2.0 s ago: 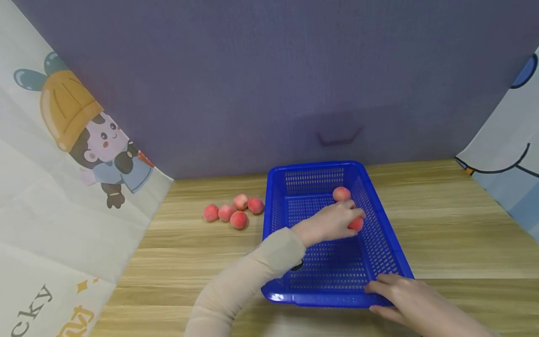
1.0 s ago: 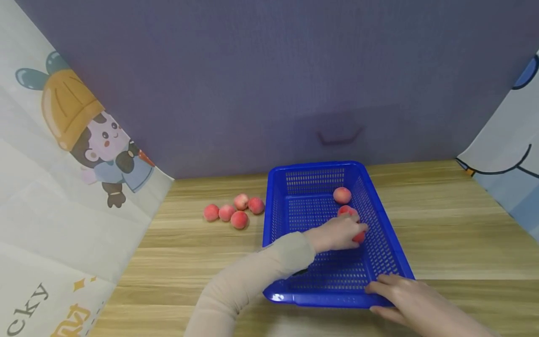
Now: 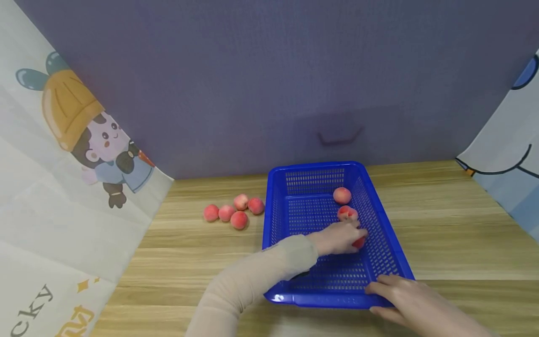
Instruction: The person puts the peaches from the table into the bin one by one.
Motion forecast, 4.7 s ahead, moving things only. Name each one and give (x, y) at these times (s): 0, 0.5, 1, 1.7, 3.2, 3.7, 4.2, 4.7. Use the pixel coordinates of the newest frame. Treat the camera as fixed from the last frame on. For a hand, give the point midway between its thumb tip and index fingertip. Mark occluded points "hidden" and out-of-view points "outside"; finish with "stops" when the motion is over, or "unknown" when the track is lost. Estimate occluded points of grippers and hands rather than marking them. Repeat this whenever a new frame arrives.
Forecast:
left hand: (367, 247) (367, 247) (367, 247) (369, 237) (333, 202) (307, 197) (282, 195) (263, 200)
right hand: (373, 308) (374, 308) (374, 308) (372, 306) (372, 296) stops

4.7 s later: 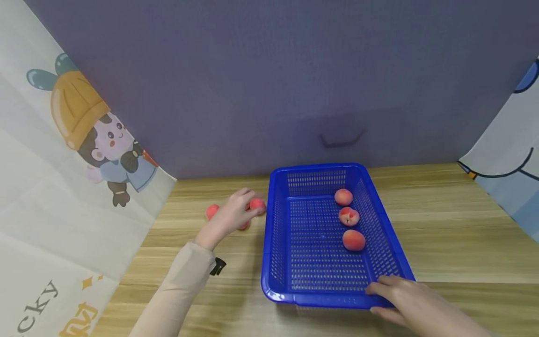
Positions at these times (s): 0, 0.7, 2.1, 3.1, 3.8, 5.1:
pink-red peach: (242, 223) (242, 223) (242, 219) (242, 219) (246, 209) (278, 201)
left hand: (265, 204) (252, 212) (250, 217) (252, 217) (255, 211) (287, 205)

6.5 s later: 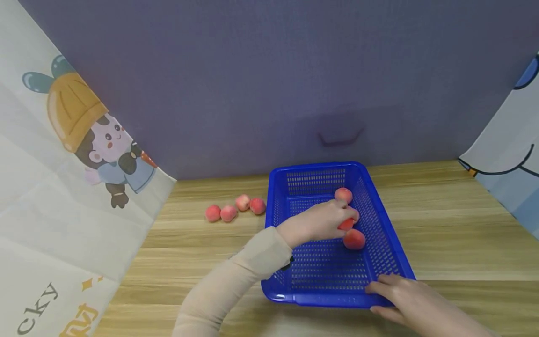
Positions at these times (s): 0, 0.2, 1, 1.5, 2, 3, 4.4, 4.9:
pink-red peach: (344, 223) (350, 233) (366, 255) (367, 266) (367, 269) (364, 271) stops
left hand: (355, 229) (361, 237) (377, 264) (378, 275) (380, 279) (377, 280) (366, 254) (344, 227)

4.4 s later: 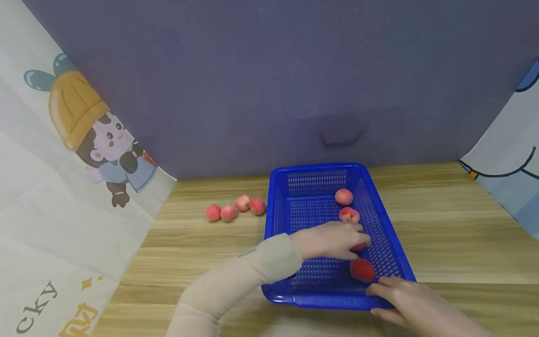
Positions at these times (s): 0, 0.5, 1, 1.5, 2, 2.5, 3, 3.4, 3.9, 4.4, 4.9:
left hand: (367, 256) (344, 228) (309, 207) (262, 194) (233, 195) (219, 202) (218, 208) (220, 210) (221, 213) (218, 213) (213, 212)

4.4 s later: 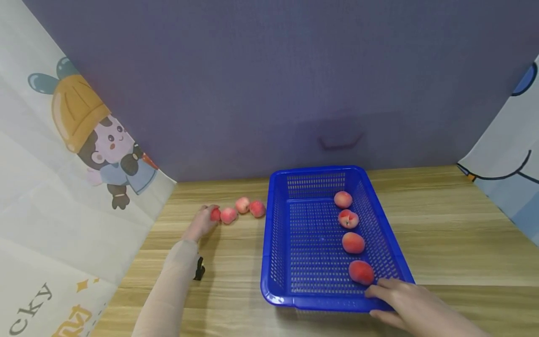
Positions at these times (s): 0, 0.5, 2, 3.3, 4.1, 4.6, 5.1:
pink-red peach: (214, 215) (208, 215) (243, 192) (292, 181) (315, 189) (315, 191) (313, 195)
left hand: (218, 215) (212, 214) (250, 192) (300, 182) (322, 188) (322, 191) (321, 194)

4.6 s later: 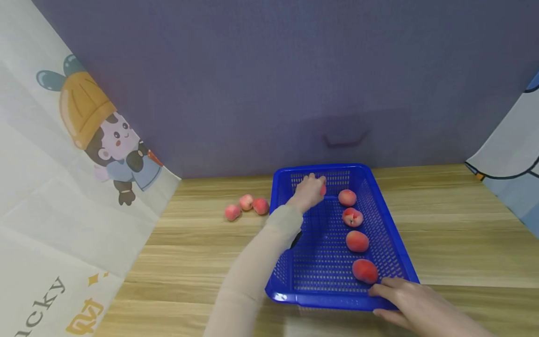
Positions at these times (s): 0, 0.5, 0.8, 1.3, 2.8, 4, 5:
pink-red peach: (319, 189) (317, 193) (317, 194) (315, 197) stops
left hand: (326, 189) (325, 192) (325, 192) (325, 195) (328, 185) (311, 185) (266, 193)

